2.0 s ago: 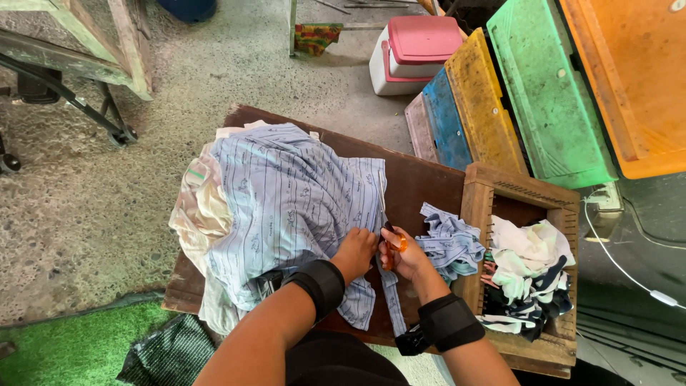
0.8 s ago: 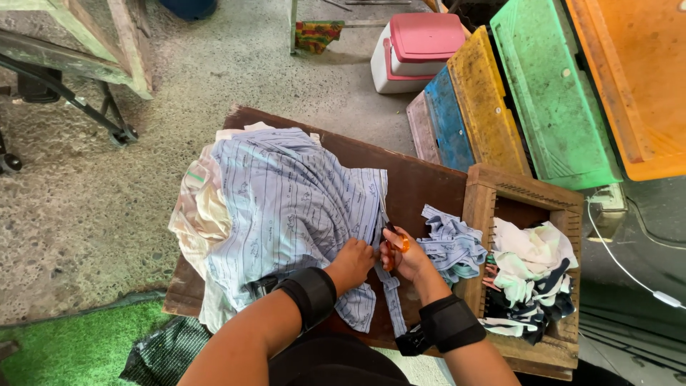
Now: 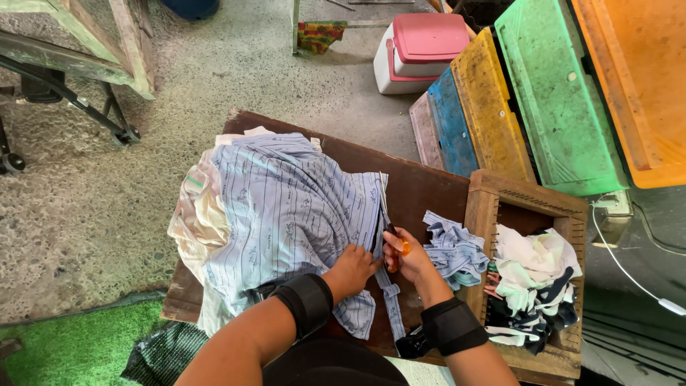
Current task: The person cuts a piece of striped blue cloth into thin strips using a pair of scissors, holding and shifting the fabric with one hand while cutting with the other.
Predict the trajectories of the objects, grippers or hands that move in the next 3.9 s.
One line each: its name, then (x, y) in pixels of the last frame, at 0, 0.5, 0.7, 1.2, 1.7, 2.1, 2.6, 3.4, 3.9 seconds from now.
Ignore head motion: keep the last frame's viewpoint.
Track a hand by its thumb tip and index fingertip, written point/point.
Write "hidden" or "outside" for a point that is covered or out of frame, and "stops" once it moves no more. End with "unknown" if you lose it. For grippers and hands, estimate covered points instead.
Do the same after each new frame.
orange-handled scissors: (390, 226) (389, 224) (389, 221) (388, 213) (388, 207) (386, 204) (391, 199) (431, 312) (419, 351)
thin blue striped fabric strip: (390, 292) (389, 290) (389, 291) (389, 291) (390, 291) (390, 291) (389, 289) (364, 300) (460, 253)
left hand: (365, 277)/(379, 259) (365, 278)/(381, 261) (364, 279)/(381, 262) (363, 281)/(381, 264) (368, 276)/(385, 263) (365, 279)/(384, 262) (368, 277)/(384, 265) (371, 287)/(374, 286) (445, 257)/(476, 247)
right hand: (385, 231)/(385, 234) (385, 230)/(386, 231) (387, 227)/(387, 230) (386, 219)/(392, 232) (386, 211)/(392, 226) (387, 206)/(393, 223) (387, 207)/(388, 213) (420, 331)/(421, 319) (407, 368)/(415, 350)

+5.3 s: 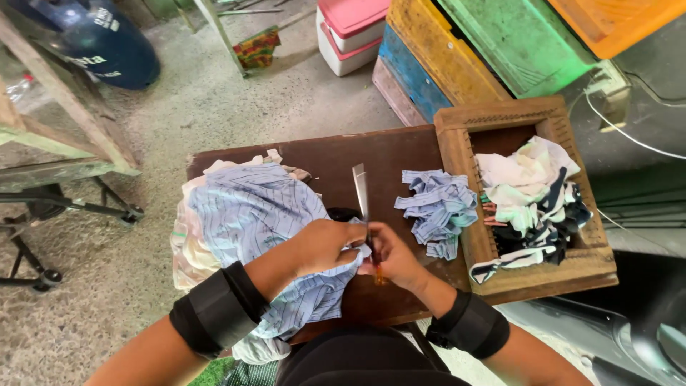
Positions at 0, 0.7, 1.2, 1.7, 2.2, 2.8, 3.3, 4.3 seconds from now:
orange-handled scissors: (369, 231) (455, 234) (404, 243) (429, 219) (478, 272) (428, 169) (437, 266) (423, 284)
blue striped cloth: (273, 231) (363, 250) (342, 264) (351, 281) (376, 306) (347, 192) (323, 192) (318, 207)
left hand: (354, 260)/(359, 245) (347, 202)/(357, 185) (343, 227)/(348, 221) (386, 278)/(379, 258) (300, 331)/(318, 316) (332, 192)/(344, 160) (339, 245)/(348, 216) (365, 280)/(376, 259)
right hand: (361, 271)/(361, 229) (438, 268)/(441, 237) (396, 268)/(417, 244) (415, 263)/(408, 219) (487, 324)/(460, 280) (421, 192)/(430, 169) (441, 287)/(437, 266) (423, 303)/(424, 287)

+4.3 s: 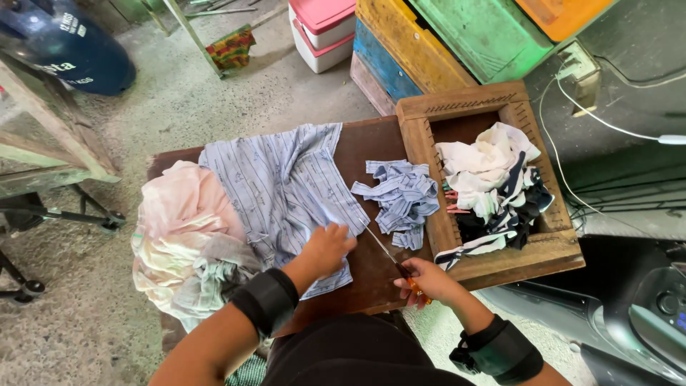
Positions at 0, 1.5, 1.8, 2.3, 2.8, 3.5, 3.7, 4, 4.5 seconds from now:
orange-handled scissors: (397, 265) (375, 211) (399, 213) (387, 217) (405, 248) (409, 294) (411, 297) (409, 284) (402, 272)
blue striped cloth: (292, 195) (297, 210) (310, 200) (297, 189) (295, 198) (293, 187) stops
left hand: (340, 264)/(350, 243) (342, 258)/(350, 236) (338, 251)/(346, 229) (333, 235)/(338, 184) (331, 273)/(344, 258) (373, 229)/(381, 228) (367, 227)/(370, 227) (369, 220)/(373, 220) (369, 219)/(376, 215)
right hand: (396, 282)/(399, 269) (370, 237)/(380, 219) (393, 241)/(405, 224) (380, 241)/(391, 222) (404, 266)/(405, 244) (408, 316)/(413, 295) (413, 323)/(416, 303) (407, 305)/(409, 286) (402, 292)/(403, 273)

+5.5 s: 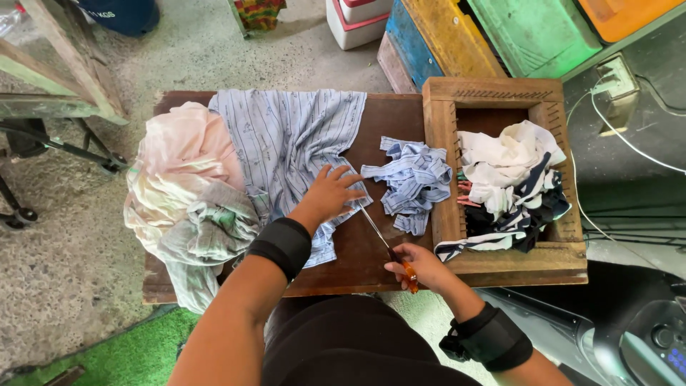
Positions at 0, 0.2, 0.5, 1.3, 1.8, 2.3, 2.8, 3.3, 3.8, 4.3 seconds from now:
left hand: (348, 212)/(363, 194) (352, 214)/(364, 200) (349, 219)/(366, 202) (348, 223)/(365, 206) (349, 225)/(366, 207) (343, 213)/(361, 183) (341, 244)/(352, 216) (352, 209)/(365, 199) (352, 222)/(366, 207) (354, 223)/(369, 209)
right hand: (386, 263)/(388, 254) (386, 267)/(388, 257) (384, 269)/(387, 258) (378, 265)/(383, 255) (374, 262)/(381, 250) (378, 259)/(383, 248) (381, 264)/(388, 254) (386, 269)/(393, 263) (378, 265)/(385, 254) (372, 260)/(383, 250)

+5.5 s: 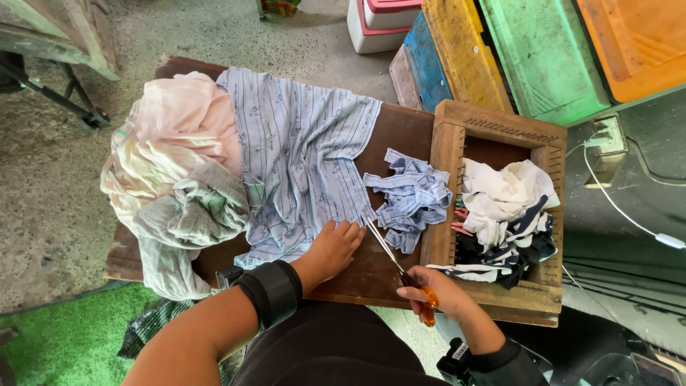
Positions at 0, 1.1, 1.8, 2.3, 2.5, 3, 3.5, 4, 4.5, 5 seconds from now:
orange-handled scissors: (401, 271) (400, 261) (375, 253) (374, 252) (374, 249) (374, 245) (373, 239) (373, 239) (372, 246) (368, 246)
left hand: (350, 261)/(363, 225) (357, 261)/(363, 228) (355, 262)/(357, 235) (354, 263)/(361, 233) (354, 264)/(360, 232) (355, 265)/(362, 234) (353, 262)/(362, 229) (355, 253)/(351, 224) (352, 271)/(360, 235) (346, 272)/(359, 239)
right hand: (399, 289)/(403, 290) (399, 273)/(405, 276) (370, 269)/(375, 268) (369, 265)/(373, 264) (368, 264)/(373, 262) (367, 258)/(374, 258) (367, 252)/(375, 252) (367, 255)/(373, 255) (365, 258)/(370, 259) (362, 256)/(364, 256)

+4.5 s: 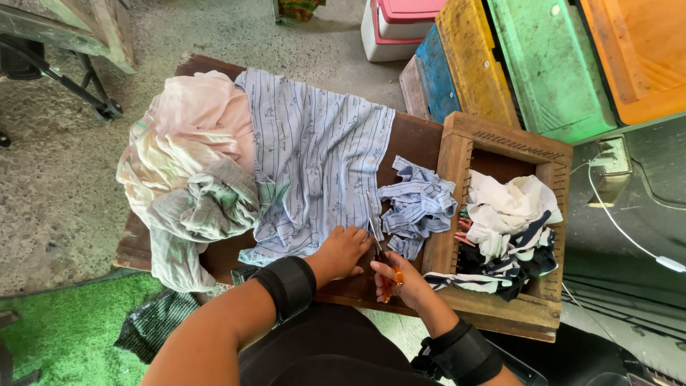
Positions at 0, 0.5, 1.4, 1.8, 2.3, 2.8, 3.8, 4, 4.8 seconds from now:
orange-handled scissors: (379, 251) (376, 251) (367, 243) (367, 238) (368, 243) (365, 242) (367, 234) (367, 235) (349, 213)
blue striped cloth: (316, 166) (314, 163) (307, 159) (306, 158) (307, 159) (302, 156) (307, 156) (310, 155) (296, 151)
left hand: (359, 274)/(368, 239) (352, 276)/(367, 243) (341, 276)/(362, 241) (341, 277)/(360, 245) (350, 260)/(359, 226) (339, 260)/(359, 229) (341, 259)/(362, 233) (343, 252)/(363, 229) (313, 186)/(322, 132)
right hand: (373, 263)/(377, 263) (370, 261)/(371, 260) (358, 251)/(363, 250) (358, 246)/(365, 246) (359, 252)/(366, 252) (354, 251)/(363, 246) (356, 240)/(360, 241) (357, 240)/(363, 241) (341, 221)/(348, 222)

